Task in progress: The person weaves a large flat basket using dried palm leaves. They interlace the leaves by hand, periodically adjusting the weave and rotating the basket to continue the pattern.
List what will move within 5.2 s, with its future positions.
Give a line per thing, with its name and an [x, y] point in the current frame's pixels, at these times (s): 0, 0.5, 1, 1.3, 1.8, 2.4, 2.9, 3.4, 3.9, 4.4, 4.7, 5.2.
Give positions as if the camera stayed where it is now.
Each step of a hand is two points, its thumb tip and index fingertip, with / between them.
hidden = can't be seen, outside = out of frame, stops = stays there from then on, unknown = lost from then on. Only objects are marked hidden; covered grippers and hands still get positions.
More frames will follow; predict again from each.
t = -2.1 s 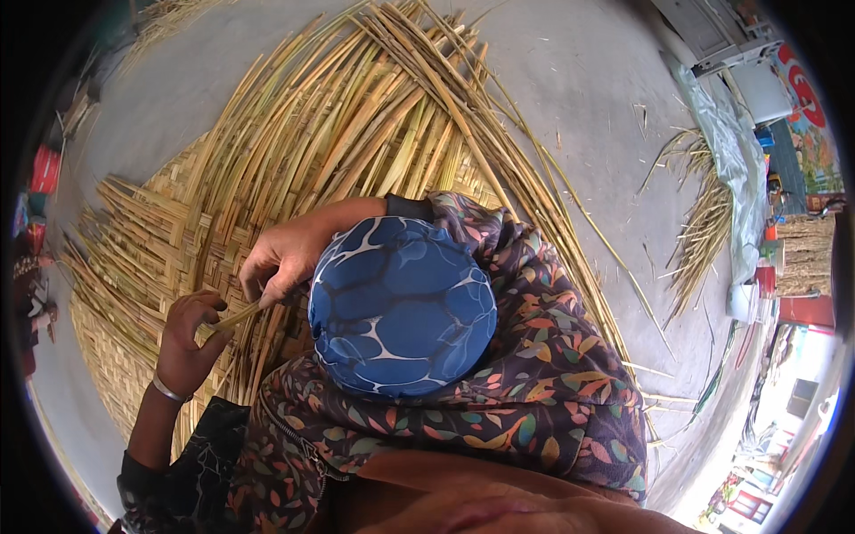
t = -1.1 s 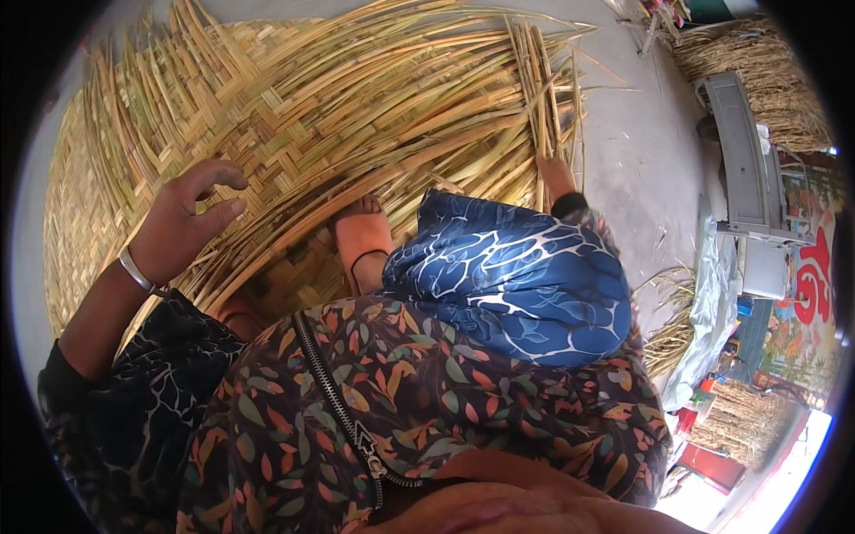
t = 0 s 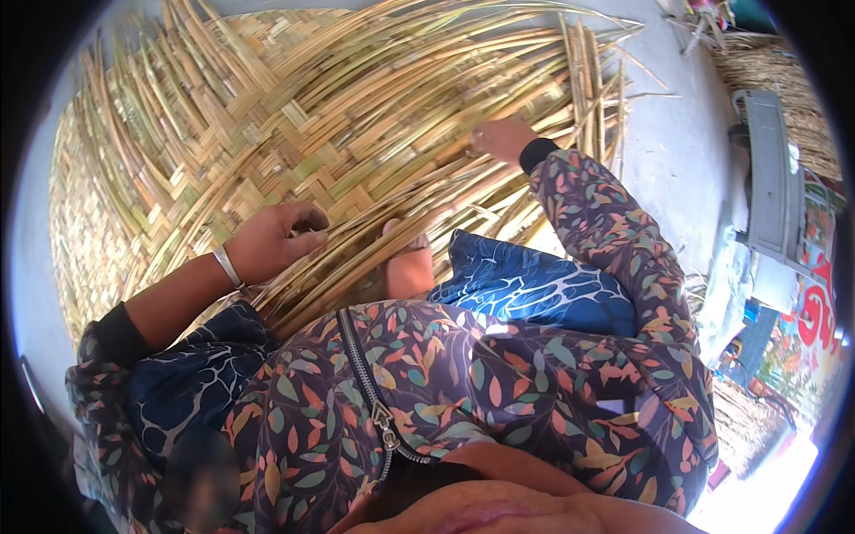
bundle of dried leaf strips: [588, 107] [588, 107] [588, 107] [588, 107] [588, 107] [588, 107] [673, 148] [681, 146] [723, 140] stops
wide greenish leaf strip: hidden hidden hidden hidden hidden hidden hidden hidden [486, 19] outside [602, 6] outside
left hand: [323, 240]/[322, 227] [254, 173]/[243, 168] [254, 173]/[246, 167] [252, 174]/[240, 167] [258, 175]/[247, 170] [257, 177]/[245, 173] [250, 183]/[241, 174] [252, 183]/[239, 176] [259, 182]/[248, 177] [246, 186]/[237, 178] [244, 188]/[237, 178] [369, 11]/outside
right hand: [474, 140]/[480, 138] [444, 25]/[434, 25] outside outside outside outside [627, 82]/[659, 77] [644, 101]/[664, 98] [551, 4]/[552, 18] outside [670, 11]/[661, 2] outside

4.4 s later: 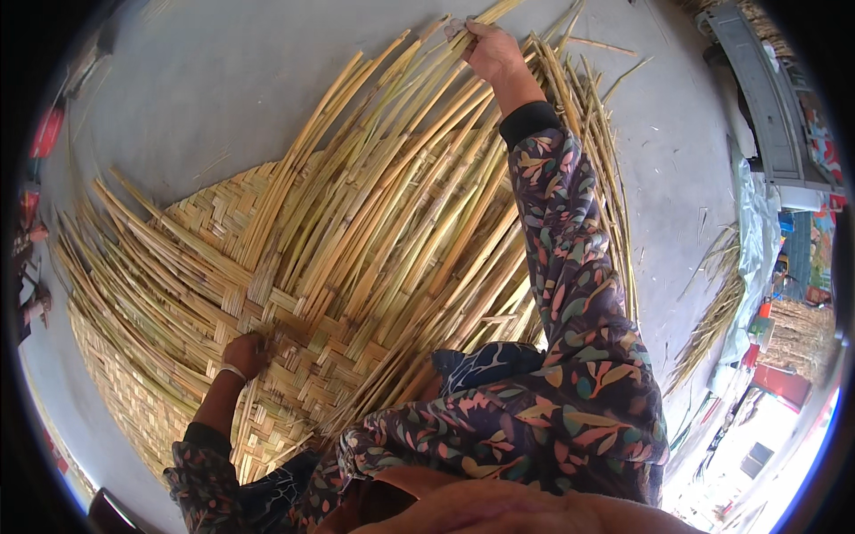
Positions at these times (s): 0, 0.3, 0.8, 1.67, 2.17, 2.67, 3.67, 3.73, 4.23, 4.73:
wide greenish leaf strip: [414, 77] [446, 61] outside [141, 286] [159, 283] [188, 279] [204, 350] [218, 368] [250, 398] [242, 388]
left hand: [270, 353]/[262, 347] [270, 354]/[262, 346] [259, 255]/[256, 238] [245, 168]/[244, 170] [252, 171]/[250, 168] [219, 323]/[209, 315] [219, 390]/[220, 377] [212, 390]/[220, 381] [194, 412]/[194, 404] [199, 392]/[195, 392]
right hand: [471, 21]/[461, 18] [509, 7]/[497, 5] [358, 29]/[355, 45] [262, 149]/[269, 143] [257, 154]/[262, 147] [229, 131]/[214, 88] [233, 406]/[236, 397] [244, 415]/[249, 408] [273, 417]/[283, 415] [236, 389]/[242, 387]

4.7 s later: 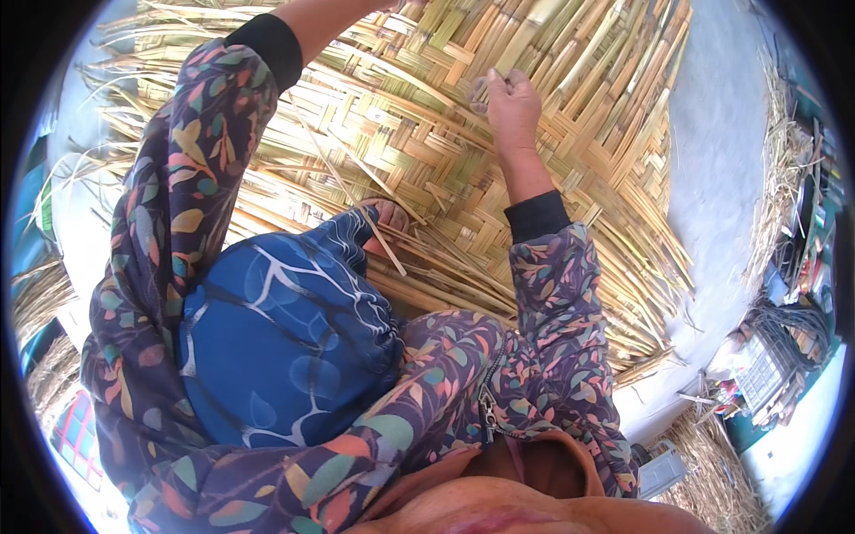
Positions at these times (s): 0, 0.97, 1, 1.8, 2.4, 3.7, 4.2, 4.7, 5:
wide greenish leaf strip: [441, 47] [433, 17] [431, 18] [418, 29] [404, 22] [415, 11] [408, 12] [396, 22] [375, 28]
left hand: outside outside outside [377, 9]/[383, 4] [363, 5]/outside outside outside outside [349, 7]/[321, 8]
right hand: [482, 71]/[479, 77] [480, 48]/[479, 55] [479, 49]/[478, 56] [483, 66]/[484, 64] [467, 43]/[477, 37] [428, 19]/[438, 16] [433, 25]/[427, 17] [431, 47]/[427, 28] [409, 79]/[412, 55]

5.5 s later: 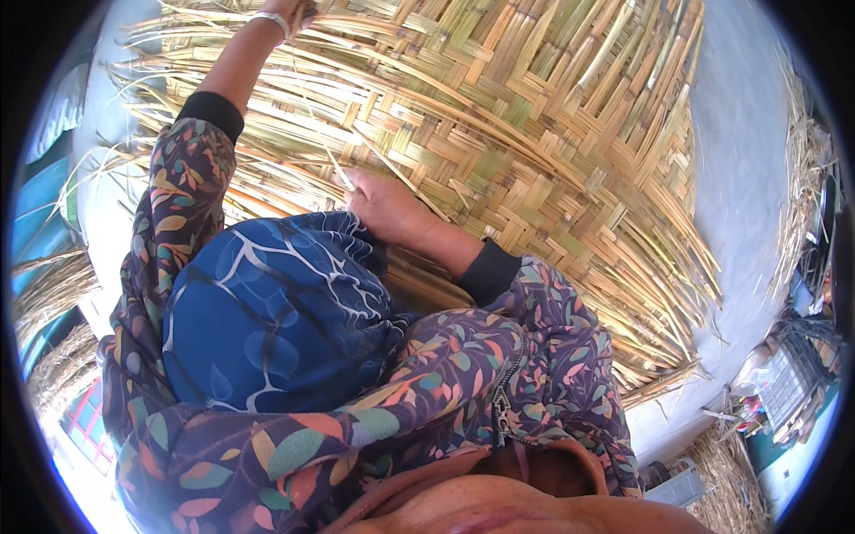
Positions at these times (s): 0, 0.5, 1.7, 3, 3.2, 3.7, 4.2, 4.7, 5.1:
wide golden leaf strip: hidden hidden [326, 26] [503, 101] [547, 131] [529, 130] [530, 98] [488, 78] [461, 77]
left hand: outside/[310, 7] [199, 4]/[188, 18] [248, 14]/[251, 12] unknown
right hand: [348, 195]/[345, 173] [538, 169]/[526, 149] [622, 211]/[621, 213] [641, 115]/[604, 100] [562, 139]/[541, 141] [583, 150]/[586, 151] [554, 134]/[549, 132] [496, 106]/[489, 103] [479, 103]/[476, 103]

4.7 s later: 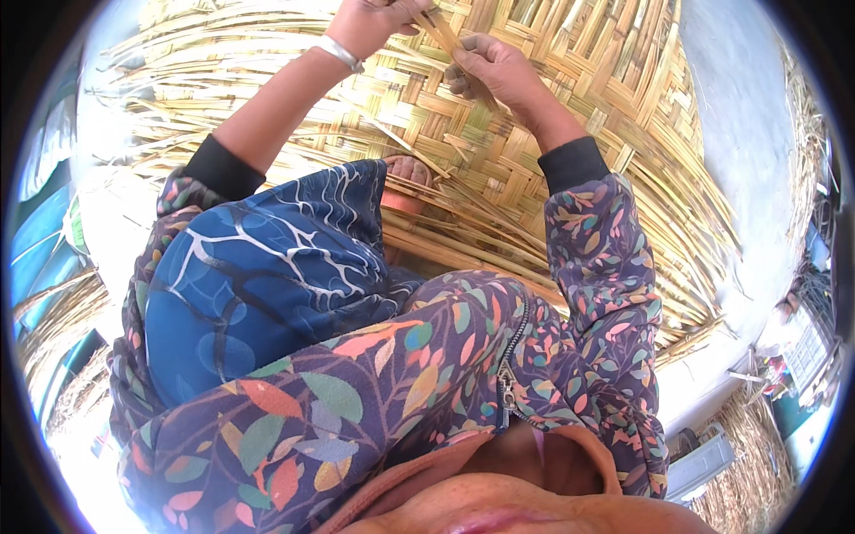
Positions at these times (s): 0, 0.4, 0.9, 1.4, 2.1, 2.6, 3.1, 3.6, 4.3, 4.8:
wide golden leaf strip: [441, 29] [416, 35] [397, 29] outside [356, 28] [407, 39] [422, 43] [446, 41] [469, 52] [460, 69]
left hand: [425, 1]/[430, 4] [398, 11]/[407, 16] [374, 3]/[375, 7] [271, 13]/[257, 23] [246, 34]/[252, 39] [313, 6]/[319, 11] [344, 5]/[351, 10] [380, 28]/[382, 25] [395, 61]/[383, 55] [410, 74]/[397, 67]
right hand: [454, 54]/[449, 55] [439, 57]/[438, 59] [422, 55]/[424, 63] [422, 40]/[426, 48] [424, 58]/[424, 65] [452, 59]/[450, 70] [465, 75]/[464, 80] [495, 68]/[495, 66] [520, 75]/[522, 71] [504, 97]/[510, 100]

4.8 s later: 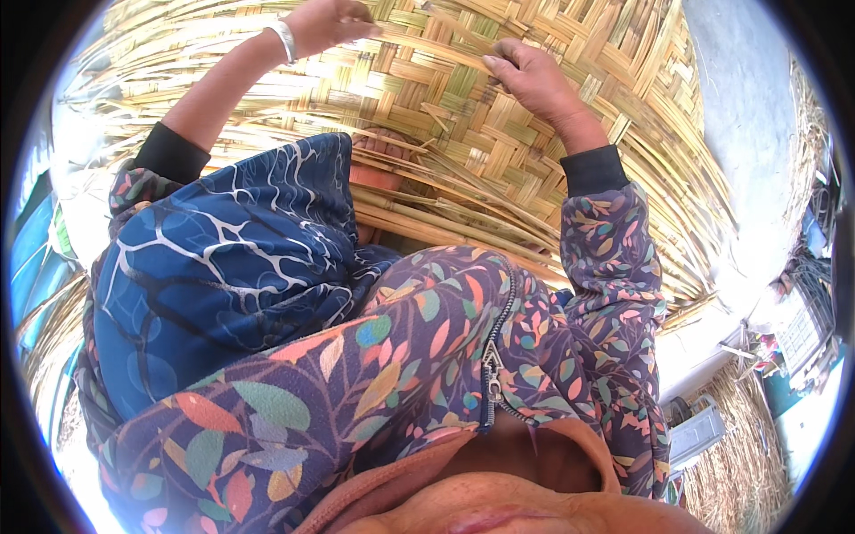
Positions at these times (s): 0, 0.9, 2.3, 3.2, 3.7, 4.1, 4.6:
wide golden leaf strip: [434, 29] [411, 14] outside outside [400, 14] [390, 6] [396, 18]
narrow golden leaf strip: hidden [379, 41] [394, 71] [386, 146] [772, 361] hidden hidden
left hand: [378, 37]/[365, 30] [351, 19]/[358, 23] outside [360, 19]/[377, 22] unknown
right hand: [484, 57]/[491, 61] [463, 69]/[466, 73] [455, 8]/[449, 18] outside [436, 47]/[431, 57] [431, 48]/[419, 58] [416, 65]/[407, 82]

